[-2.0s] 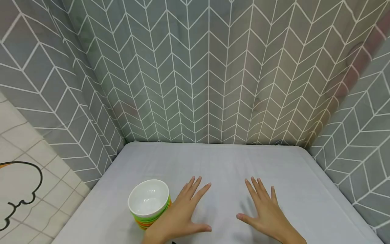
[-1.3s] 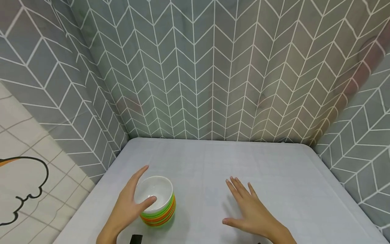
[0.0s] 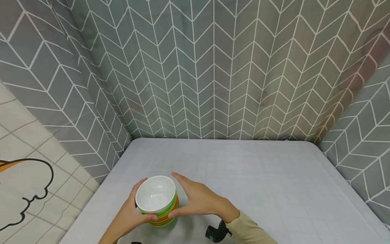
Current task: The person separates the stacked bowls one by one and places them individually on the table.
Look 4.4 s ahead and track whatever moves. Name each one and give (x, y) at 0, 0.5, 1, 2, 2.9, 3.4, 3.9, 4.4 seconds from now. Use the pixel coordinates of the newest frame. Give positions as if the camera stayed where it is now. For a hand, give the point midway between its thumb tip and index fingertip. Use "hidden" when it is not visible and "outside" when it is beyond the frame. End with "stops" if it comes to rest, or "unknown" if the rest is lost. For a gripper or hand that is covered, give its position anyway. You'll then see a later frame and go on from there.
white plastic bowl: (155, 194) (155, 194) (155, 194) (156, 188) (191, 174) (204, 183) (210, 185) (214, 187)
right hand: (168, 194) (158, 194) (157, 193) (160, 187) (195, 175) (209, 184) (216, 185) (219, 189)

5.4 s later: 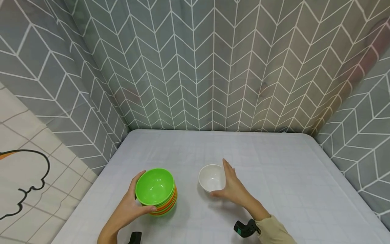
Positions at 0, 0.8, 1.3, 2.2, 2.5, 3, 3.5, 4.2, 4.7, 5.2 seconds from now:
green plastic bowl: (155, 187) (155, 187) (155, 187) (158, 186) (160, 181) (175, 171) (194, 167) (227, 172) (242, 172) (246, 177)
right hand: (216, 177) (173, 180) (161, 186) (157, 187) (158, 183) (173, 174) (194, 171) (229, 175) (246, 176) (252, 182)

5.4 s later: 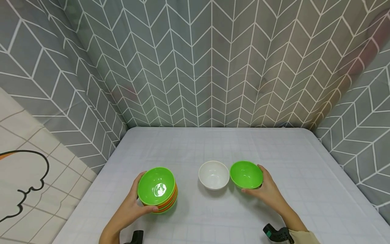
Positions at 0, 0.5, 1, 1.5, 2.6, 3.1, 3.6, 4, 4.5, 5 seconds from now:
right hand: (251, 179) (251, 180) (252, 181) (254, 177) (217, 176) (187, 183) (169, 187) (160, 188) (156, 189) (156, 190)

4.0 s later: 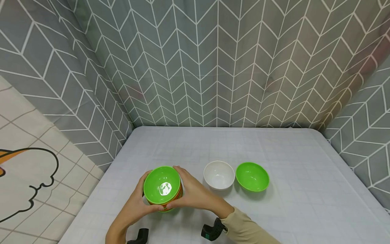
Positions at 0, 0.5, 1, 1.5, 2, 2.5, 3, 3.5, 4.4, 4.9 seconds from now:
green plastic bowl: (162, 185) (162, 185) (162, 185) (162, 184) (163, 181) (178, 183) (193, 189) (204, 200) (215, 207) (216, 207)
right hand: (165, 187) (162, 188) (161, 189) (162, 187) (163, 184) (178, 186) (195, 193) (207, 204) (220, 211) (223, 212)

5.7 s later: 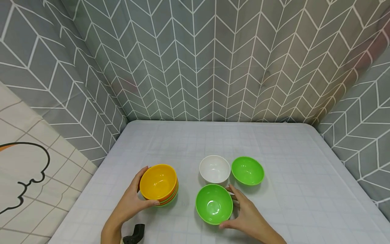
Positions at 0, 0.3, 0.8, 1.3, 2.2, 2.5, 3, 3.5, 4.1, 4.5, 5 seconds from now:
yellow plastic bowl: (158, 182) (158, 182) (158, 182) (158, 182) (158, 182) (158, 183) (158, 183) (159, 181) (164, 177) (177, 175) (191, 177)
right hand: (224, 206) (228, 198) (210, 189) (183, 181) (164, 182) (162, 182) (159, 186) (159, 183) (164, 180) (179, 178) (195, 179)

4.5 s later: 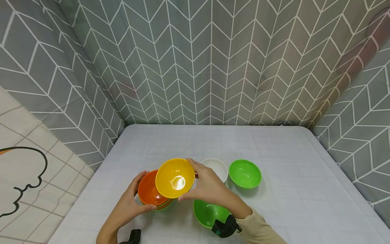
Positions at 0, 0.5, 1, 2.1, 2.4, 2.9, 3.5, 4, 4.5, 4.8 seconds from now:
yellow plastic bowl: (175, 178) (189, 180) (203, 183) (238, 190) (244, 196) (249, 203) (251, 207) stops
right hand: (177, 181) (193, 182) (208, 185) (244, 195) (251, 201) (253, 208) (255, 212) (256, 215) (257, 215) (262, 205)

